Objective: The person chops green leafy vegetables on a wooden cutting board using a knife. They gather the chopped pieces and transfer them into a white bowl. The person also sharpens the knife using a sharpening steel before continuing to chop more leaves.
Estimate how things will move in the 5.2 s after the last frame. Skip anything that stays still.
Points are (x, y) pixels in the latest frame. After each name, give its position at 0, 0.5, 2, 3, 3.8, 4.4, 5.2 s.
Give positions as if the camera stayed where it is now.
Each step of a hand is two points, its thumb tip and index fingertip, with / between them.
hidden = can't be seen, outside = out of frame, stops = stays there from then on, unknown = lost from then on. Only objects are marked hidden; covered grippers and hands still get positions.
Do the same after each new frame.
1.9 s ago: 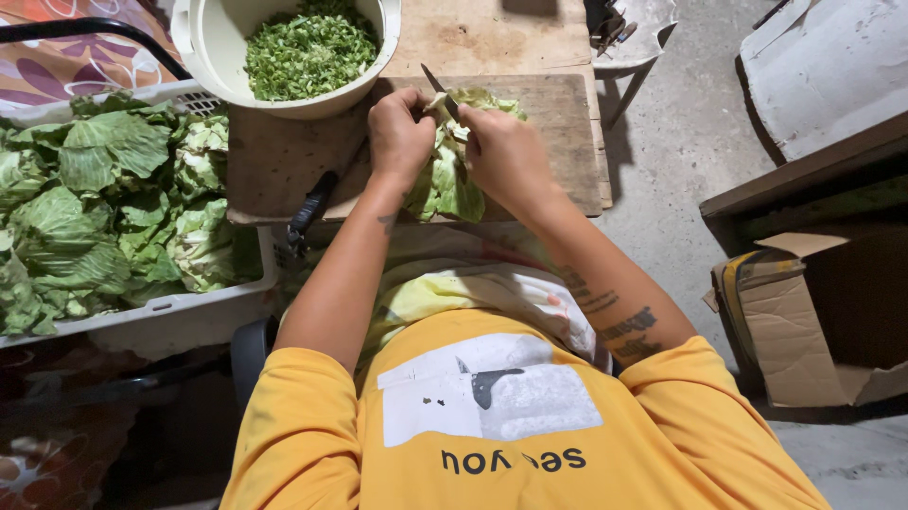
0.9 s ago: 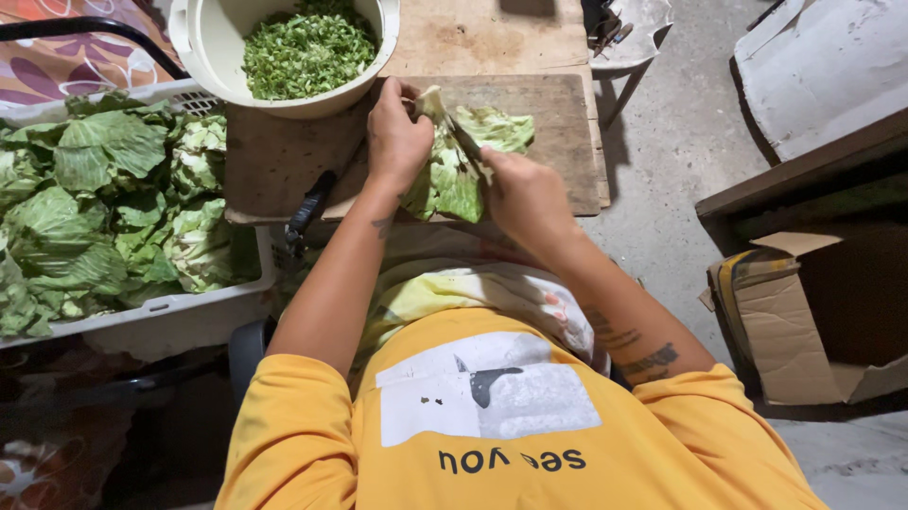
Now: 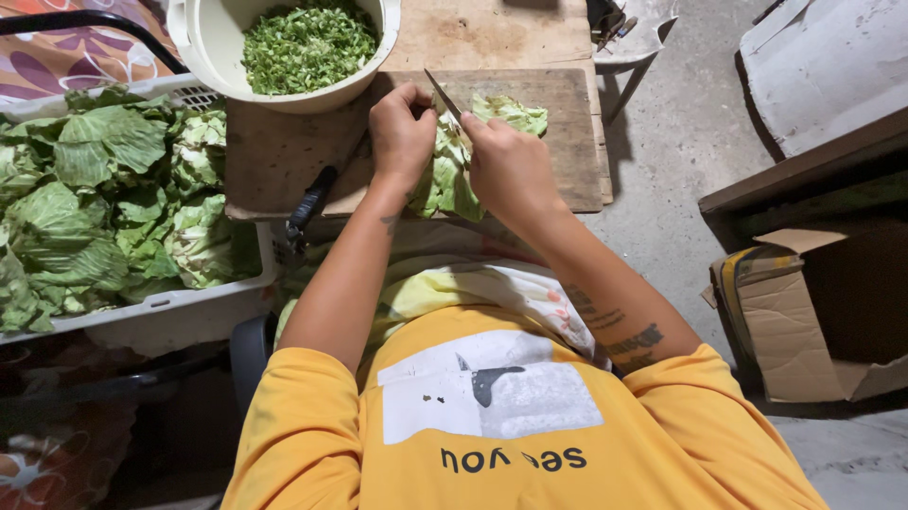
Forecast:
orange-handled knife: (454, 111) (449, 118) (468, 145) (435, 120) (506, 158) (498, 153) (430, 147)
large green cabbage leaf: (445, 176) (448, 178) (442, 177) (432, 176) (437, 184) (438, 131) (447, 135)
left hand: (431, 107)/(430, 102) (429, 110)/(429, 102) (424, 118)/(416, 82) (418, 120)/(414, 80) (416, 154)/(423, 116) (405, 135)/(392, 127) (398, 131)/(395, 125)
right hand: (480, 146)/(464, 117) (475, 153)/(462, 129) (500, 184)/(481, 155) (468, 156)/(447, 128) (537, 195)/(518, 164) (525, 191)/(508, 157) (462, 181)/(441, 154)

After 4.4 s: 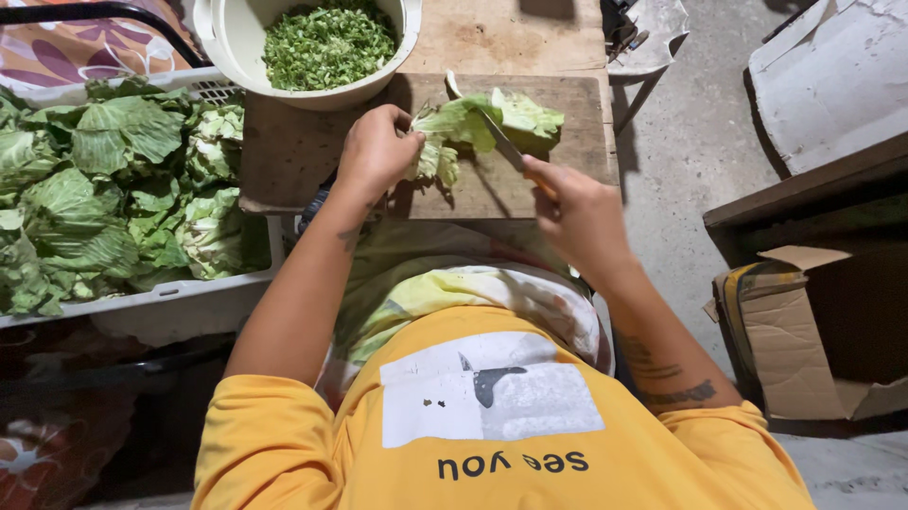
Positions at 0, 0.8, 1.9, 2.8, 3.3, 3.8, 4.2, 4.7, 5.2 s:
orange-handled knife: (514, 156) (446, 148) (544, 115) (516, 142) (499, 157) (582, 116) (596, 64) (537, 142) (558, 142)
large green cabbage leaf: (454, 132) (462, 137) (466, 134) (446, 166) (392, 154) stops
pale cabbage stem strip: (453, 86) (453, 86) (453, 86) (460, 85) (470, 90) (539, 95) (527, 96) (517, 112) (512, 127)
small cabbage leaf piece: (434, 163) (435, 163) (418, 115) (383, 113) stops
left hand: (421, 135)/(408, 127) (414, 131)/(410, 125) (433, 128)/(423, 99) (444, 91)/(444, 86) (445, 82)/(451, 83) (541, 104)/(539, 90) (513, 94)/(524, 73) (509, 113)/(506, 83) (507, 144)/(499, 108)
right hand: (538, 194)/(523, 159) (476, 182)/(457, 155) (555, 146)/(554, 103) (480, 203)/(468, 160) (530, 203)/(519, 161) (591, 166)/(595, 135) (598, 122)/(602, 88) (548, 175)/(541, 150) (557, 178)/(558, 147)

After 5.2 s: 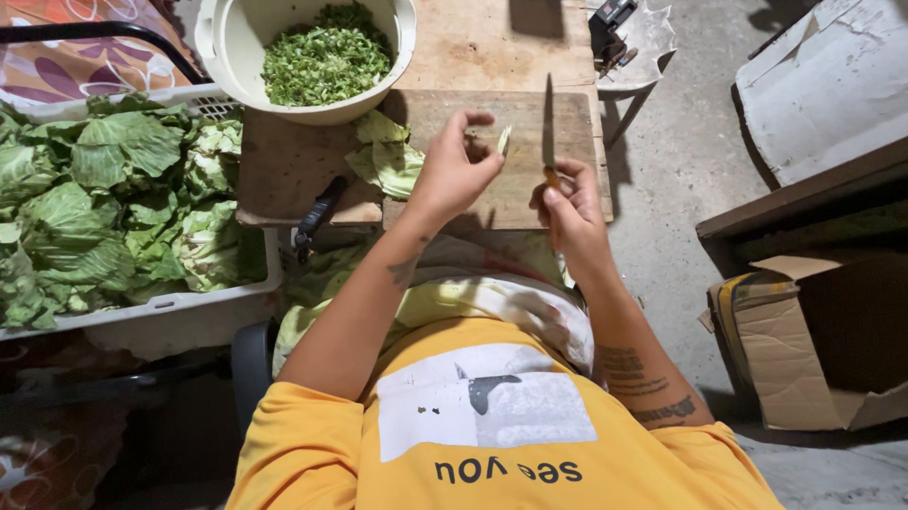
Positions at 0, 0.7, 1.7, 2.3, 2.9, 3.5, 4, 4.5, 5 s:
orange-handled knife: (549, 156) (527, 161) (518, 155) (517, 158) (515, 154) (510, 149) (504, 155) (510, 165) (508, 155)
left hand: (499, 158)/(491, 124) (488, 168)/(497, 155) (485, 157)/(502, 147) (485, 157)/(500, 148) (482, 159)/(497, 148) stops
right hand: (548, 191)/(548, 161) (544, 197)/(542, 166) (534, 187)/(529, 162) (533, 187)/(528, 162) (532, 180)/(525, 156) (523, 177)/(517, 152) (518, 192)/(513, 162) (527, 204)/(521, 173) (527, 182)/(519, 160)

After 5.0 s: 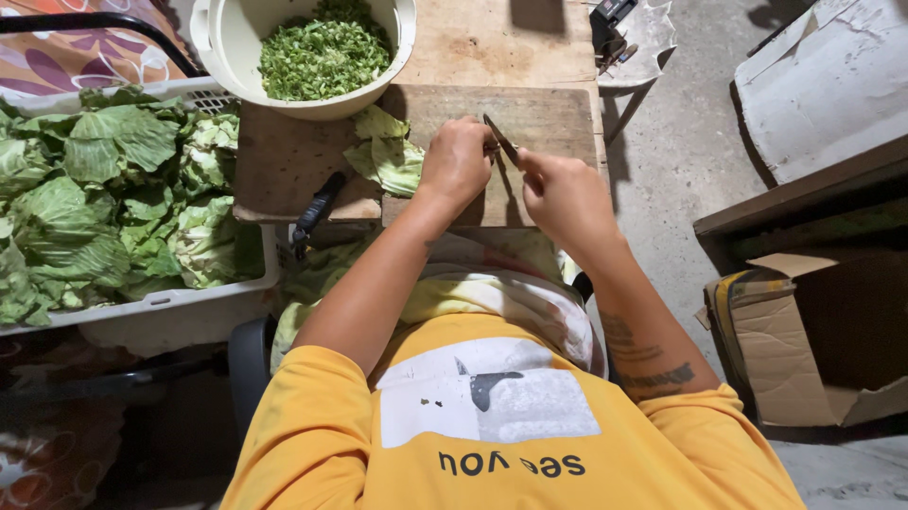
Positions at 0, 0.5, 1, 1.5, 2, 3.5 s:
right hand: (528, 177)/(520, 155) (517, 185)/(510, 154) (518, 203)/(511, 170) (525, 196)/(515, 168) (519, 179)/(509, 155) (518, 187)/(507, 162)

